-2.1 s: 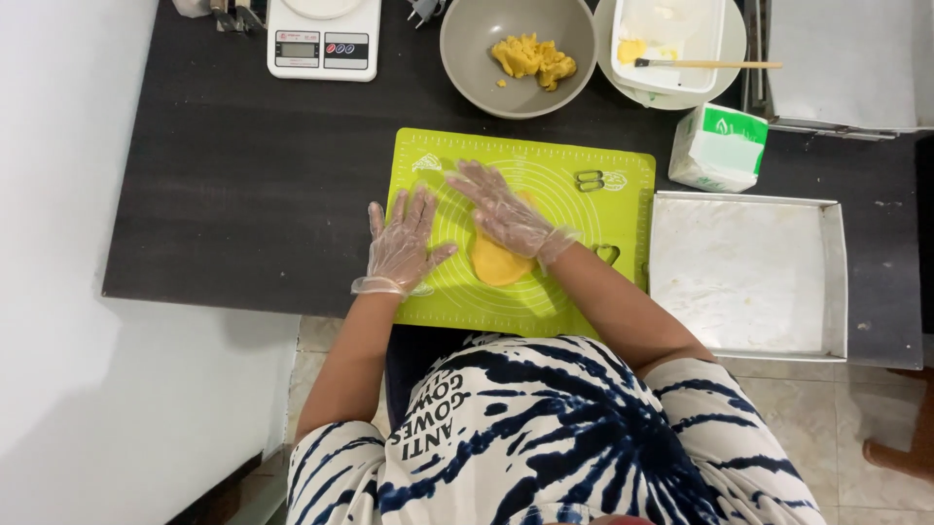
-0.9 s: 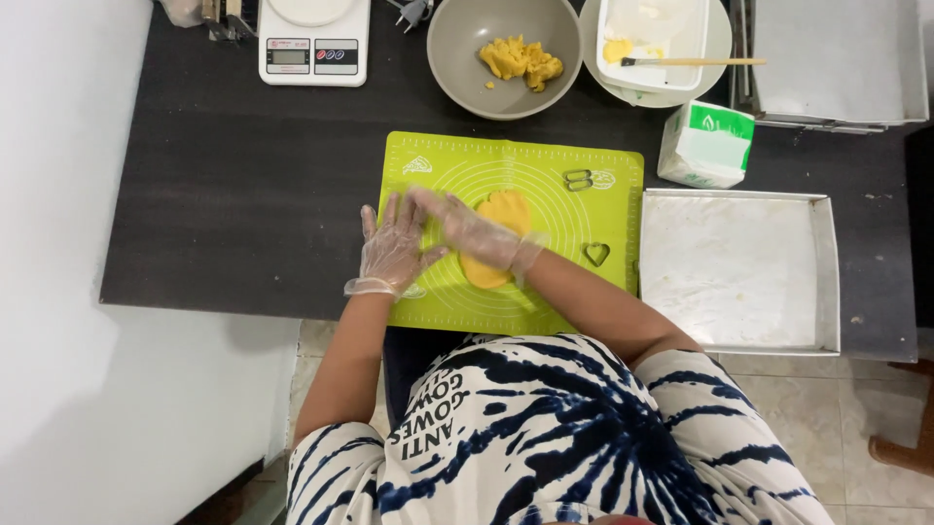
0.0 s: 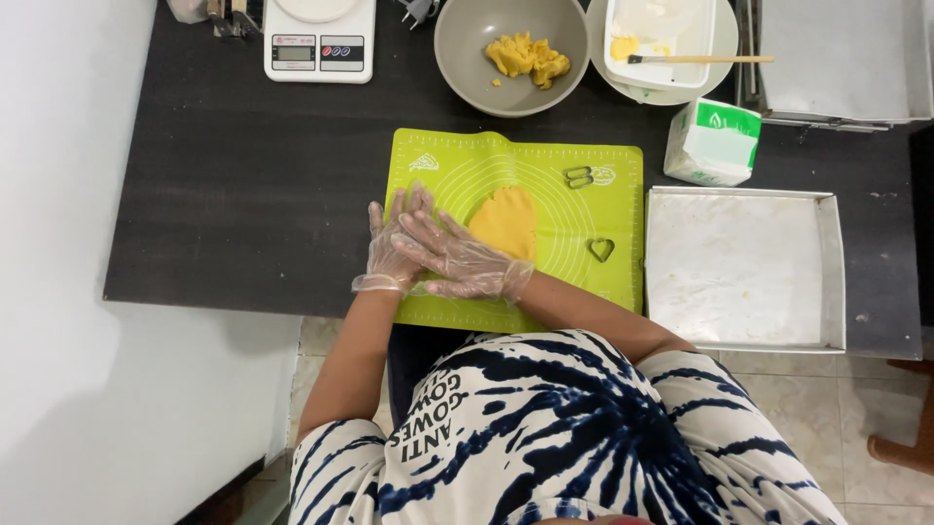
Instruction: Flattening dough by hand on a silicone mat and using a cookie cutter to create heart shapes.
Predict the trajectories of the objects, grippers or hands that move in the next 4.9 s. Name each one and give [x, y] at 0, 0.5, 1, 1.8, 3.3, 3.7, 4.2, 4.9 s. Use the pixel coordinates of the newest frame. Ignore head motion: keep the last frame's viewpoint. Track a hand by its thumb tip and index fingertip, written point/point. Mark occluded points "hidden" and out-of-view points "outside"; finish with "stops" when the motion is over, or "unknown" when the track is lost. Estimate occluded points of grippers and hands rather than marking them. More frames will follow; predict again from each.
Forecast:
left hand: [441, 247]/[429, 195] [447, 235]/[423, 194] [430, 217]/[406, 183] [491, 290]/[494, 250] [467, 267]/[463, 255] [463, 268]/[457, 263] [460, 262]/[456, 256] [450, 252]/[444, 247]
right hand: [425, 293]/[390, 244] [482, 206]/[479, 154] [434, 270]/[425, 232] [513, 311]/[501, 266] [483, 273]/[478, 231] [470, 291]/[468, 232] [466, 302]/[462, 242] [464, 318]/[457, 252]

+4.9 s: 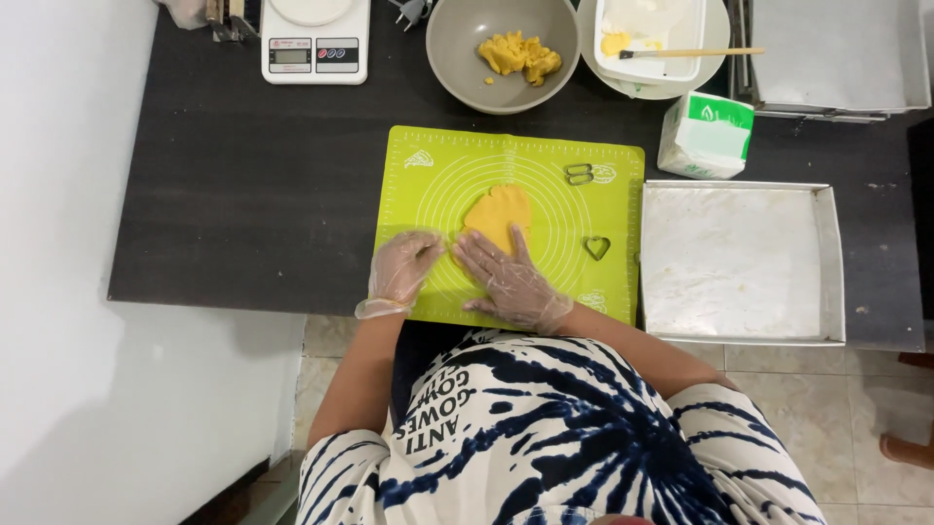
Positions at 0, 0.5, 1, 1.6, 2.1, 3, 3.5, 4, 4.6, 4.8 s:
left hand: [444, 249]/[439, 244] [460, 259]/[455, 251] [491, 282]/[488, 249] [510, 290]/[506, 254] [503, 294]/[502, 267] [500, 272]/[483, 220] [493, 268]/[474, 223] [428, 230]/[398, 197] [432, 245]/[402, 211] [429, 243]/[399, 209]
right hand: [458, 313]/[451, 249] [474, 324]/[460, 265] [498, 312]/[503, 269] [500, 285]/[501, 248] [510, 295]/[513, 260] [486, 282]/[502, 216] [496, 263]/[512, 211] [436, 234]/[430, 181] [420, 216]/[416, 170] [436, 189]/[432, 146]

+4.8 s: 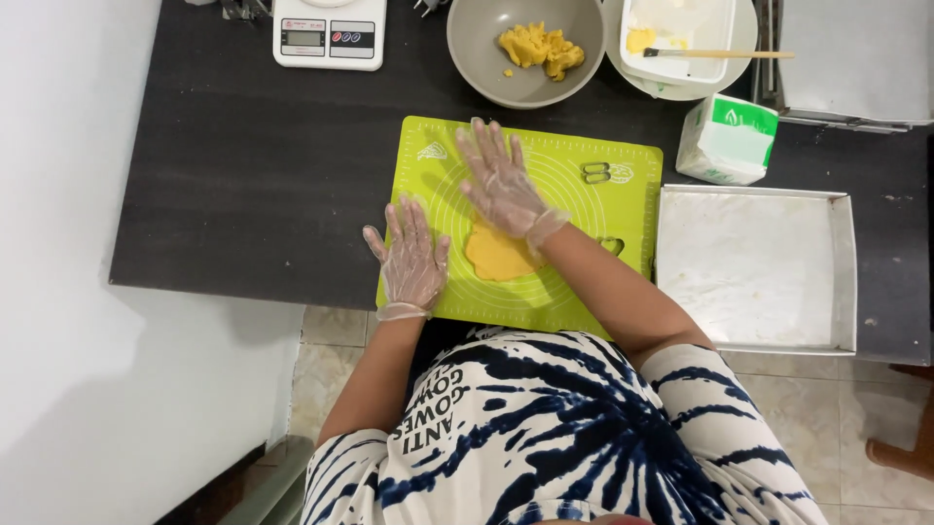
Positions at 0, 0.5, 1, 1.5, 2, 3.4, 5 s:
right hand: [458, 184]/[454, 139] [420, 239]/[413, 182] [416, 197]/[407, 151] [458, 203]/[457, 153] [465, 175]/[463, 130] [458, 247]/[453, 178] [499, 219]/[492, 157]

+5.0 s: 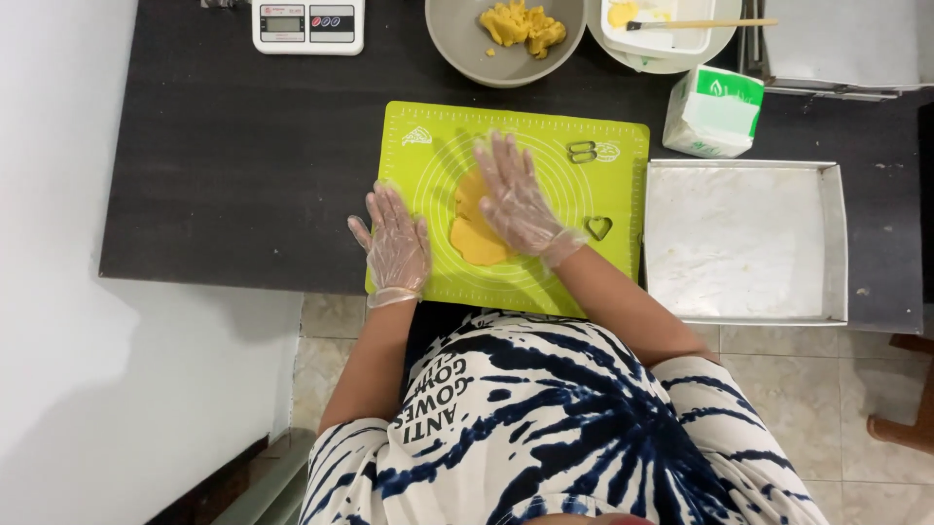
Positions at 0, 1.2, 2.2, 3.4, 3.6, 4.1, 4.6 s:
left hand: [421, 223]/[391, 192] [469, 226]/[410, 177] [358, 219]/[329, 189] [369, 214]/[333, 186] [376, 213]/[335, 185] [374, 214]/[338, 183] [392, 212]/[348, 182]
right hand: [483, 204]/[476, 143] [467, 223]/[478, 158] [393, 274]/[381, 217] [431, 173]/[417, 132] [452, 162]/[450, 110] [398, 215]/[398, 166] [429, 225]/[417, 169]

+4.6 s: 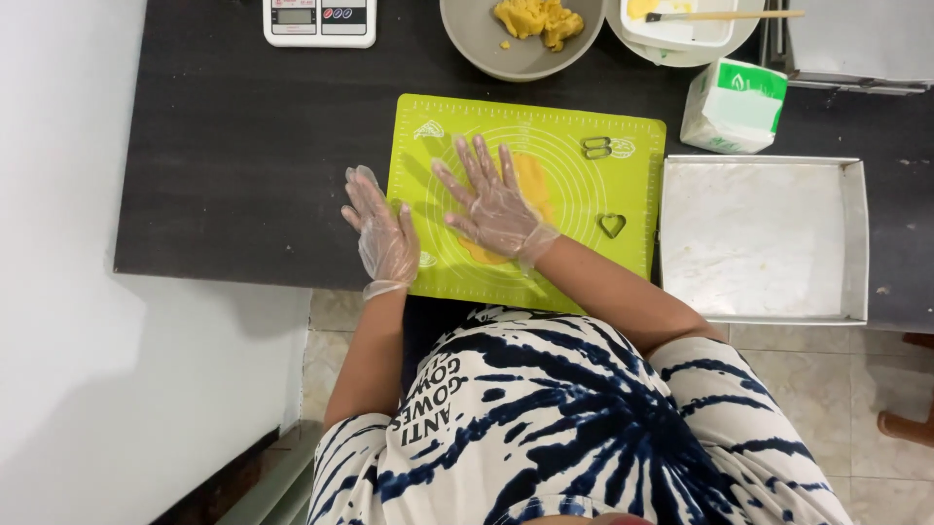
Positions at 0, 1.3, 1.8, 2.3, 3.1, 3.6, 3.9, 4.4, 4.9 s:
left hand: [402, 205]/[358, 175] [411, 204]/[382, 172] stops
right hand: [440, 219]/[428, 162] [463, 235]/[464, 179] [423, 200]/[420, 146] [421, 182]/[415, 138] [486, 126]/[468, 93] [465, 188]/[466, 138] [465, 180]/[469, 133] [489, 184]/[486, 132] [493, 172]/[487, 135]

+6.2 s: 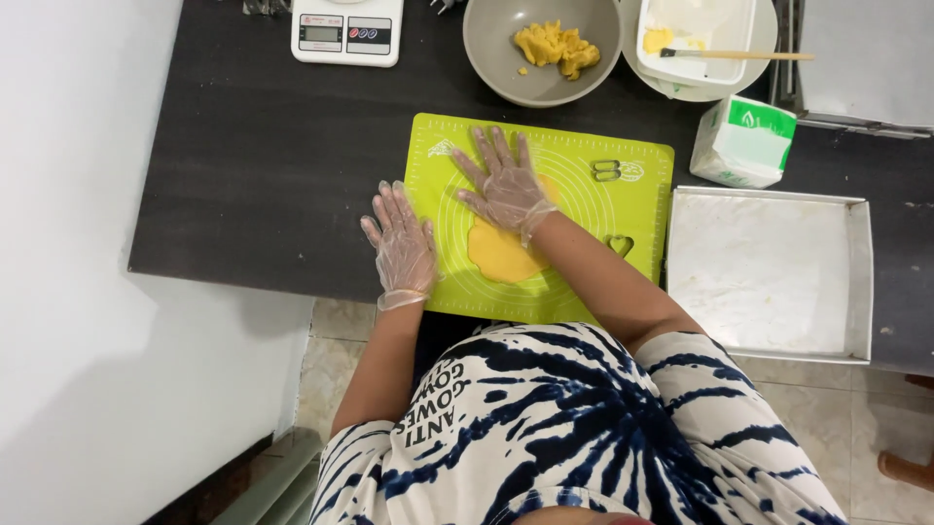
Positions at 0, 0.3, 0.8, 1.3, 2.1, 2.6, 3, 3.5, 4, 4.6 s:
left hand: [426, 222]/[397, 190] [427, 222]/[397, 190] [426, 223]/[396, 191] [426, 222]/[395, 191] [423, 225]/[391, 193] [421, 225]/[388, 195] [421, 226]/[388, 195] [422, 231]/[386, 197] [522, 244]/[507, 199] [471, 199]/[445, 162]
right hand: [455, 194]/[451, 153] [459, 177]/[453, 141] [481, 188]/[483, 150] [519, 155]/[508, 121] [454, 235]/[449, 185] [434, 245]/[436, 197] [457, 252]/[449, 203] [581, 201]/[596, 156] [555, 231]/[571, 184] [477, 187]/[482, 142]

